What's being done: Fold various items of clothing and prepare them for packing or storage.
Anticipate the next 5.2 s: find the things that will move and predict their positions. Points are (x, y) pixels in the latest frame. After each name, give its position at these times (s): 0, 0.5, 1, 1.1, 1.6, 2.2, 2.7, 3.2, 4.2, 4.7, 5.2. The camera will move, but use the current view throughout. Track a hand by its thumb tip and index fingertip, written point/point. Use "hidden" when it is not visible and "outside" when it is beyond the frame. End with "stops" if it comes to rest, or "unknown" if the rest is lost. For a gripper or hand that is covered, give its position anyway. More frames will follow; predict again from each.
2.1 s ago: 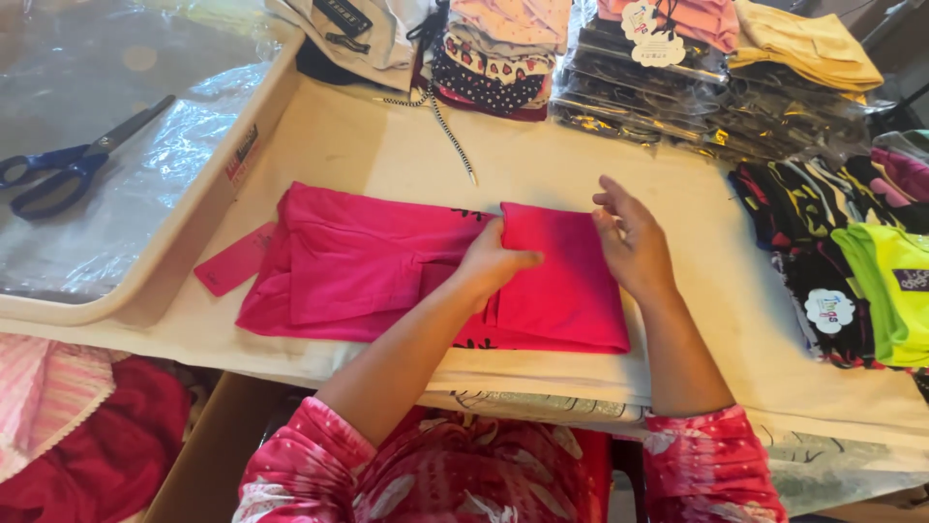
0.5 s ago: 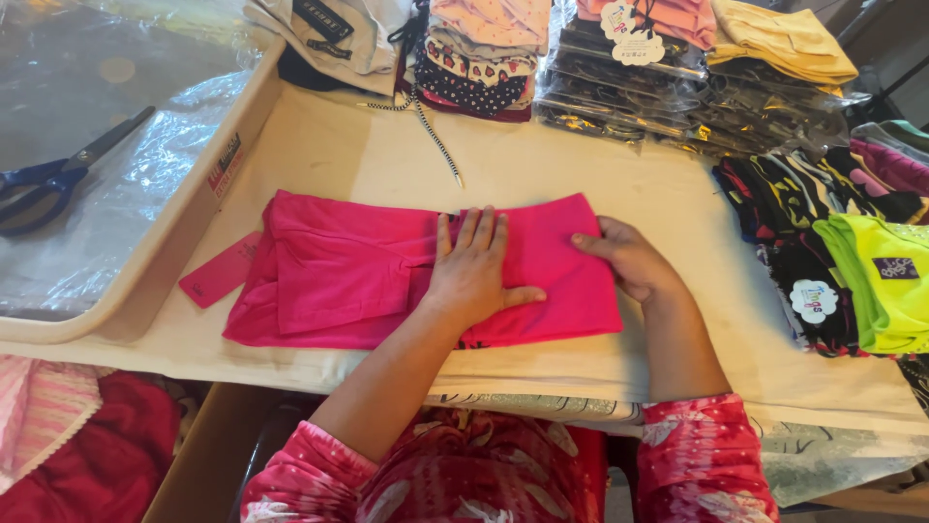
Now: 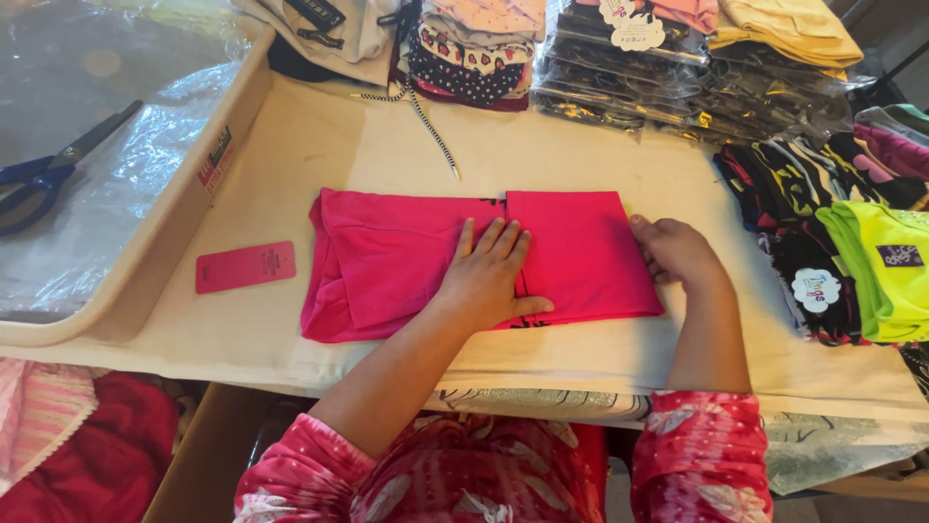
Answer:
hot pink printed T-shirt: (479, 261) (488, 257) (487, 257) (487, 258) (584, 257) (572, 261) (490, 275) (490, 262) (495, 251) (515, 241) (509, 216)
left hand: (550, 306)/(524, 229) (549, 308)/(524, 232) (549, 309)/(523, 233) (550, 310)/(523, 234) (524, 228)/(507, 206) (468, 197)/(468, 195) (456, 197)/(451, 200) (424, 216)/(396, 167) (527, 303)/(524, 245) (529, 278)/(532, 228) (461, 153)/(488, 168)
right hand: (633, 218)/(640, 248) (648, 223)/(640, 231) (625, 233)/(622, 243) (625, 233)/(621, 243) (751, 209)/(729, 193) (715, 214)/(692, 166) (500, 238)/(492, 193) (559, 207)/(565, 190) (580, 235)/(571, 221) (600, 252)/(574, 234) (574, 211)/(551, 203)

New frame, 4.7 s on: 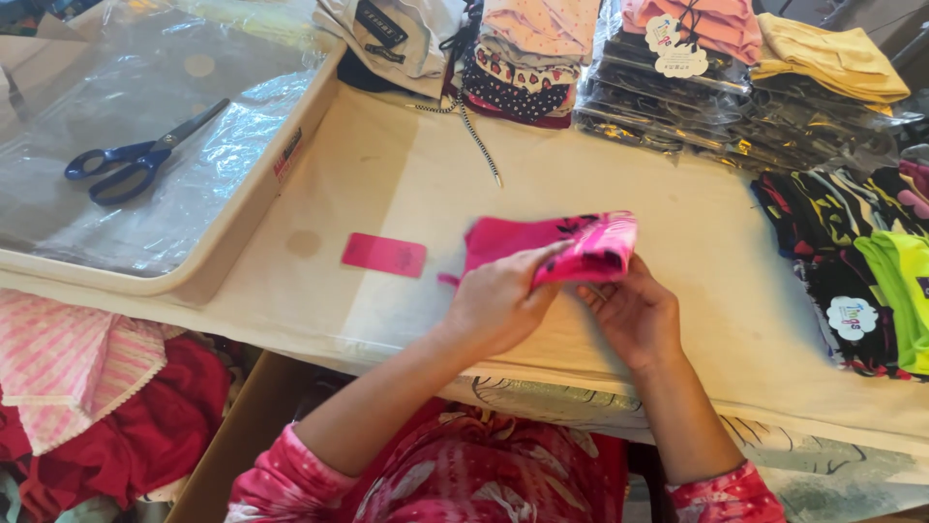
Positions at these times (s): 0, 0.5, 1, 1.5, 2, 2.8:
hot pink printed T-shirt: (549, 250) (544, 227) (535, 252) (553, 140) (480, 65) outside
left hand: (559, 283)/(566, 237) (504, 165)/(528, 181) (487, 261)/(481, 218) (455, 206)/(446, 186) (468, 255)/(464, 249) (455, 257)/(457, 247)
right hand: (631, 266)/(607, 248) (608, 226)/(586, 218) (587, 261)/(572, 247) (584, 113)/(571, 77) unknown

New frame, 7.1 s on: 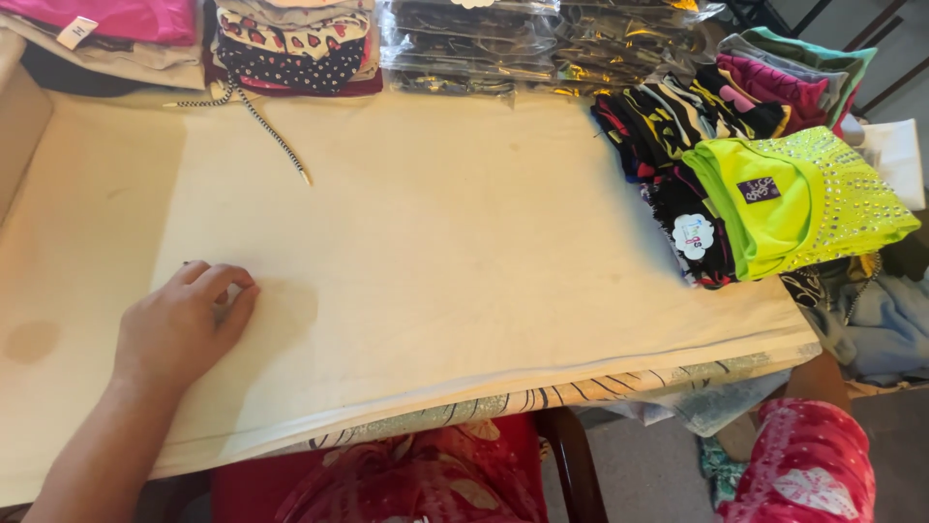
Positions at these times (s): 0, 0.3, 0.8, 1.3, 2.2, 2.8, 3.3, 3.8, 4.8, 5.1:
teal fringed scarf: (720, 468) (720, 468) hidden hidden (315, 221) (454, 225) hidden hidden hidden hidden
pink and white striped top: hidden hidden outside outside outside outside outside outside outside (256, 446)
left hand: (252, 291)/(243, 289) (250, 293)/(244, 290) (252, 280)/(247, 275) (255, 277)/(249, 268) (246, 266)/(208, 242) (357, 389)/(343, 367) outside outside outside outside
right hand: (876, 323)/(889, 327) (817, 317)/(829, 324) unknown

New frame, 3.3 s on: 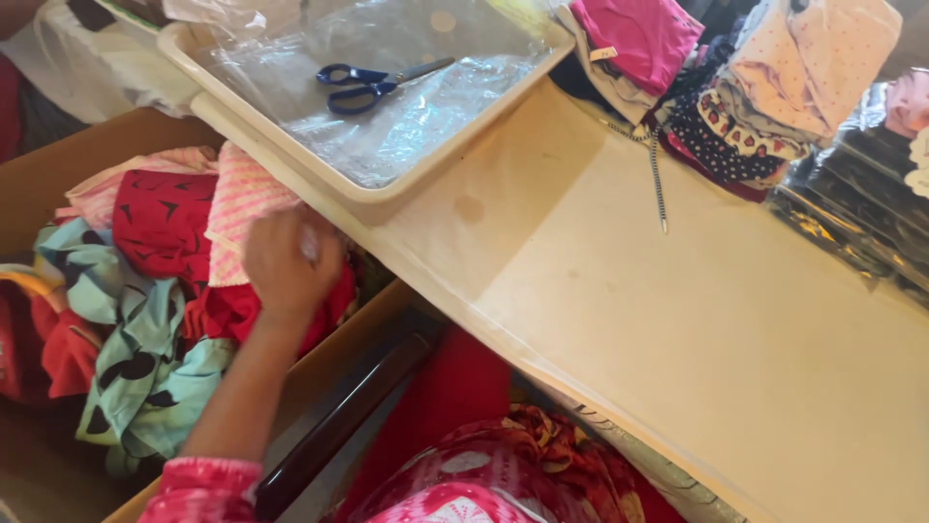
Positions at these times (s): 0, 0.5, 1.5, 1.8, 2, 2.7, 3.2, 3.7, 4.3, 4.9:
pink and white striped top: (247, 206) (270, 238) (450, 414) (616, 378) (774, 262) (726, 297) (707, 299) (721, 277) (667, 278) (669, 323)
left hand: (326, 230)/(316, 223) (263, 231)/(253, 242) (471, 493)/(530, 388) (449, 377)/(455, 336) (626, 169)/(640, 104) (548, 264)/(558, 269) (518, 271)/(533, 255) (550, 281)/(570, 263) (490, 245)/(496, 246) (554, 253)/(560, 253)

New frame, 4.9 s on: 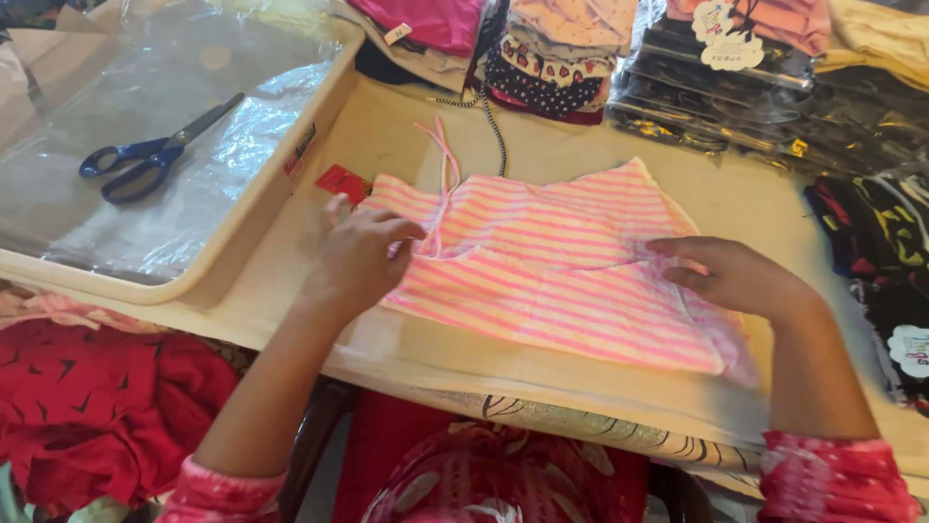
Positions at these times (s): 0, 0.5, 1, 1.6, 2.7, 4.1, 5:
pink and white striped top: (544, 269) (539, 254) (516, 259) (512, 272) (531, 271) (526, 265) (484, 269)
left hand: (410, 244)/(418, 241) (415, 259)/(422, 231) (385, 205)/(379, 167) (359, 202)/(372, 200) (470, 217)/(452, 206) (612, 348)/(623, 270) (549, 218)/(575, 222)
right hand: (667, 274)/(653, 243) (663, 237)/(636, 222) (632, 198)/(609, 158) (669, 318)/(656, 300) (658, 279)/(716, 252) (687, 268)/(724, 292) (593, 222)/(586, 203)

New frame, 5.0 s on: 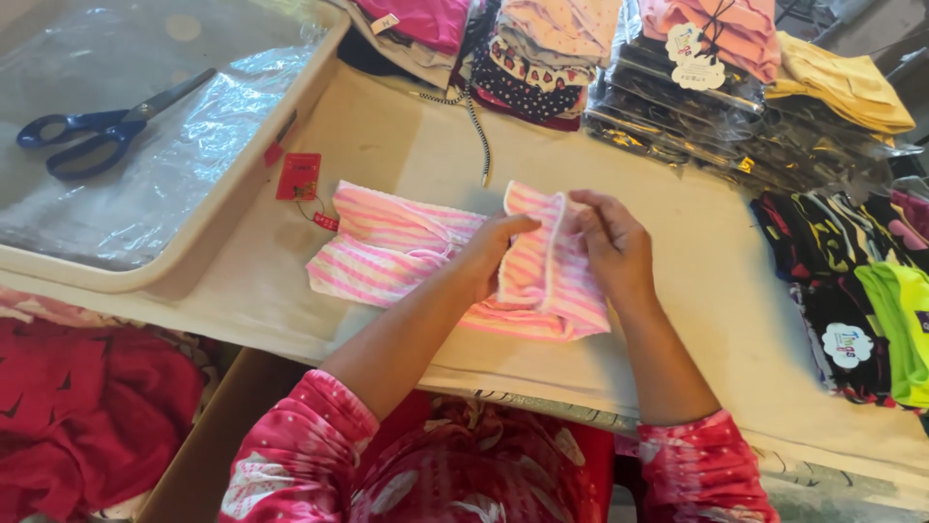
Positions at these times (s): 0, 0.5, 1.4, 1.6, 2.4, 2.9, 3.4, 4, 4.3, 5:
pink and white striped top: (464, 264) (441, 266) (461, 267) (466, 267) (483, 250) (498, 243) (540, 222) (524, 230) stops
left hand: (531, 215)/(554, 220) (498, 203)/(498, 160) (504, 328)/(510, 225) (505, 328)/(508, 224) (537, 304)/(529, 218) (546, 291)/(553, 210) (598, 251)/(601, 189) (512, 254)/(514, 184) (490, 218)/(492, 198) (529, 202)/(509, 178)
right hand: (574, 220)/(566, 202) (513, 251)/(525, 214) (585, 231)/(596, 243) (568, 252)/(569, 260) (606, 232)/(580, 201) (554, 236)/(561, 198) (576, 202)/(586, 177) (543, 214)/(564, 189) (541, 213)/(564, 184) (533, 234)/(558, 183)

